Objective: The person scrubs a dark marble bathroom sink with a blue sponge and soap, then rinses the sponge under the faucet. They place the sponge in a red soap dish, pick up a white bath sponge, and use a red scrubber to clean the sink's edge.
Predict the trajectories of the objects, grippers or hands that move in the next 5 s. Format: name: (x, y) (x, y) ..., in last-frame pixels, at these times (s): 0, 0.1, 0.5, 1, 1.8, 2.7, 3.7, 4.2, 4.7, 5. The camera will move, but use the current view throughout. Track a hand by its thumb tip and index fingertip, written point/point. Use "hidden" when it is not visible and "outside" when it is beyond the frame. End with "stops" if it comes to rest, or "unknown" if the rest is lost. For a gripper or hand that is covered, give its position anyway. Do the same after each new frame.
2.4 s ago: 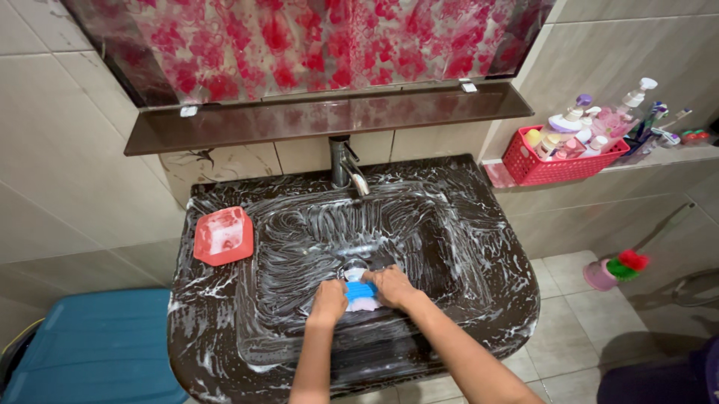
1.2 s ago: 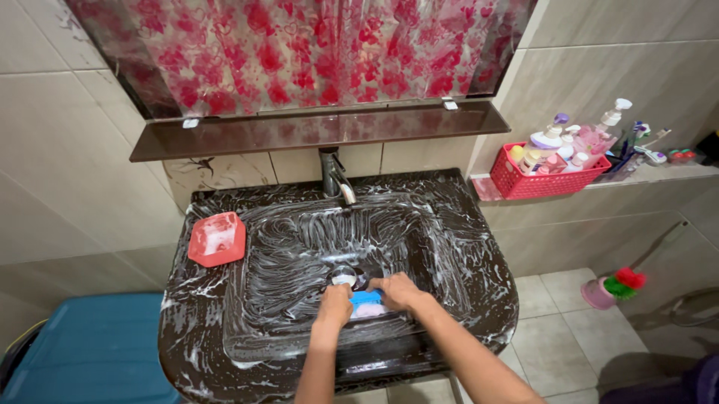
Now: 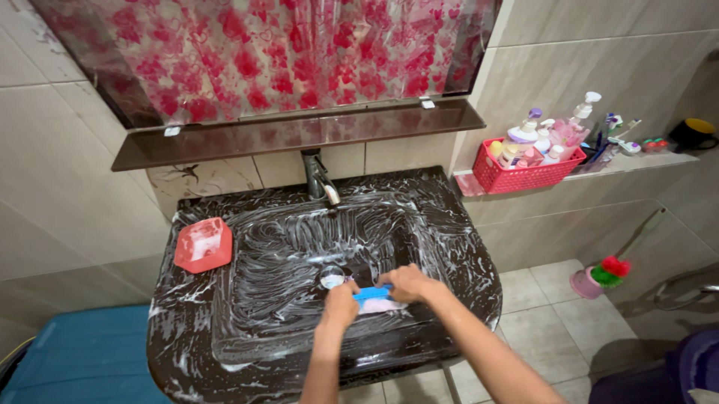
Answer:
blue and pale pink sponge: (375, 297) (388, 296) (397, 283) (392, 281) (383, 249) (353, 259) (359, 261) (332, 255) (340, 259) (341, 265)
left hand: (352, 297)/(357, 290) (365, 299)/(370, 289) (380, 302)/(387, 290) (384, 292)/(382, 289) (386, 290)/(380, 258) (358, 291)/(351, 265) (357, 278)/(351, 260) (327, 271)/(326, 259) (351, 281)/(344, 267) (351, 279)/(346, 264)
right hand: (392, 292)/(379, 287) (404, 293)/(392, 286) (411, 296)/(407, 283) (412, 285)/(409, 276) (395, 258)/(388, 244) (372, 266)/(361, 254) (369, 272)/(362, 254) (345, 258)/(336, 250) (355, 275)/(347, 253) (357, 286)/(349, 259)

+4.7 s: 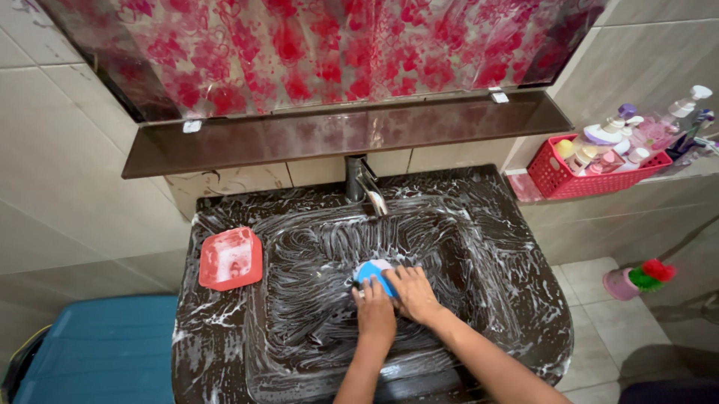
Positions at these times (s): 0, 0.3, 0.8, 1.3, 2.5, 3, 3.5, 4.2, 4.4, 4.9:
blue and pale pink sponge: (375, 276) (376, 282) (344, 287) (381, 278) (376, 272) (352, 283) (373, 272) (373, 315) (372, 315) (408, 306)
left hand: (388, 300)/(379, 282) (388, 299)/(381, 280) (357, 309)/(354, 289) (381, 292)/(381, 280) (372, 292)/(377, 271) (355, 306)/(352, 285) (369, 285)/(370, 261) (367, 321)/(365, 319) (364, 322)/(363, 319) (397, 324)/(405, 311)
right hand: (394, 296)/(385, 272) (395, 307)/(386, 277) (364, 295)/(346, 286) (398, 301)/(395, 271) (387, 294)/(386, 263) (374, 293)/(355, 273) (385, 288)/(382, 258) (390, 311)/(381, 305) (390, 315)/(382, 303) (423, 310)/(426, 299)

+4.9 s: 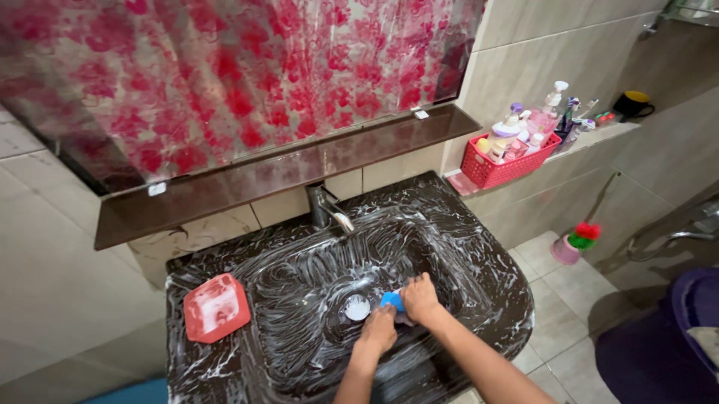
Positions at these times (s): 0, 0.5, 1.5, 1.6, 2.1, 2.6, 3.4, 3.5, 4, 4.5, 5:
blue and pale pink sponge: (394, 304) (383, 278) (369, 231) (369, 227) (345, 205) (344, 210) (345, 200) (344, 201) (344, 213) stops
left hand: (389, 324)/(393, 310) (389, 307)/(381, 287) (350, 246)/(352, 233) (342, 237)/(342, 225) (335, 196)/(325, 190) (333, 198)/(317, 191) stops
right hand: (408, 304)/(409, 294) (401, 277)/(394, 267) (379, 239)/(379, 219) (377, 235)/(378, 216) (357, 214)/(350, 198) (354, 219)/(349, 204) (349, 193)/(357, 194) (348, 195)/(352, 193) (346, 210)/(350, 202) stops

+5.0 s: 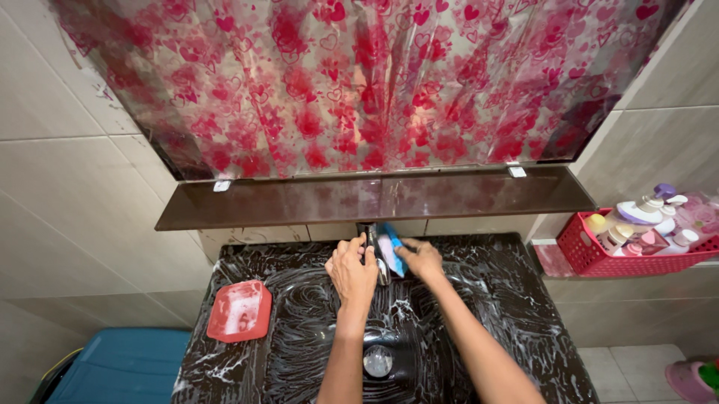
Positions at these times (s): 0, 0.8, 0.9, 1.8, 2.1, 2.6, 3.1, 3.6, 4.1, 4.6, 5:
blue and pale pink sponge: (392, 250) (394, 257) (393, 257) (393, 259) (391, 265) (394, 267) (398, 260) (396, 256) (392, 251) (400, 246) (401, 253)
right hand: (397, 250)/(404, 241) (393, 259)/(399, 245) (394, 258)/(399, 246) (391, 261)/(401, 249) (394, 267)/(403, 256) (400, 281)/(405, 264) (403, 273)/(409, 253) (400, 273)/(406, 252) (402, 258)/(408, 245) (416, 247)/(410, 242) (417, 258)/(412, 249)

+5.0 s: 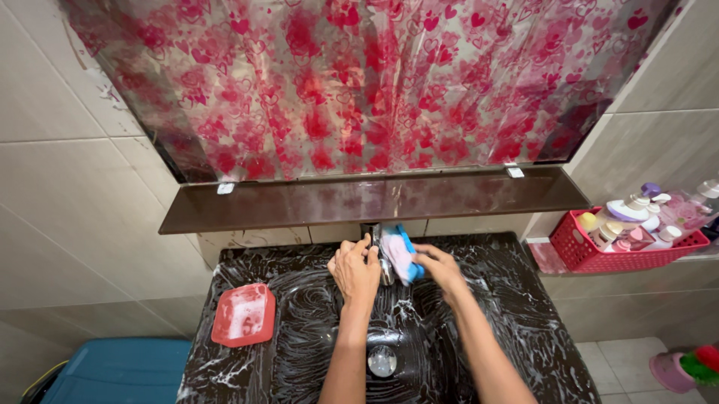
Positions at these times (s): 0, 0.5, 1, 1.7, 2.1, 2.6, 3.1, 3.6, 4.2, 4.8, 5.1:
blue and pale pink sponge: (400, 254) (394, 253) (396, 245) (404, 306) (386, 316) (361, 311) (357, 318) (353, 284) (357, 263) (361, 245) (360, 257)
left hand: (375, 250)/(368, 236) (375, 250)/(368, 235) (377, 250)/(370, 235) (373, 259)/(366, 244) (333, 318)/(336, 309) (358, 334)/(367, 327) (348, 334)/(363, 325) (344, 297)/(346, 285) (352, 268)/(347, 258) (357, 243)/(352, 233) (361, 257)/(347, 252)
right hand: (416, 258)/(411, 249) (405, 259)/(407, 246) (405, 249)/(409, 234) (415, 308)/(413, 300) (409, 319)/(403, 321) (388, 322)/(369, 326) (383, 330)/(361, 332) (393, 253)/(398, 251) (382, 245)/(391, 243) stops

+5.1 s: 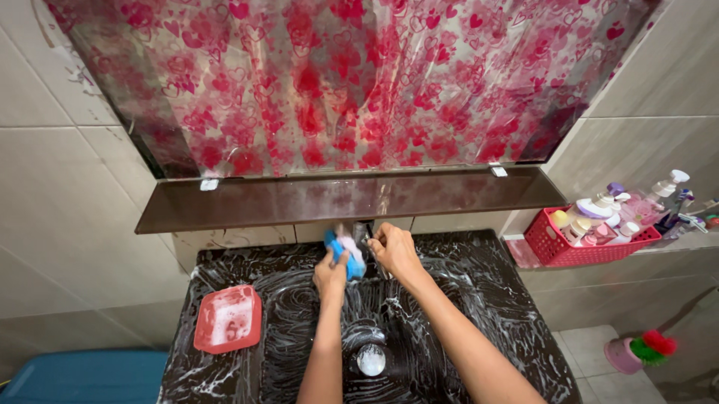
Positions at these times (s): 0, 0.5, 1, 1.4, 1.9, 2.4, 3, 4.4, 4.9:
blue and pale pink sponge: (346, 255) (347, 256) (348, 246) (345, 264) (339, 242) (341, 261) (340, 250) (356, 249) (348, 269)
left hand: (347, 255)/(332, 250) (348, 257)/(337, 252) (345, 249)/(332, 241) (347, 260)/(334, 261) (333, 238)/(327, 225) (344, 261)/(330, 252) (342, 264)/(338, 260) (359, 260)/(343, 246) (353, 278)/(337, 262)

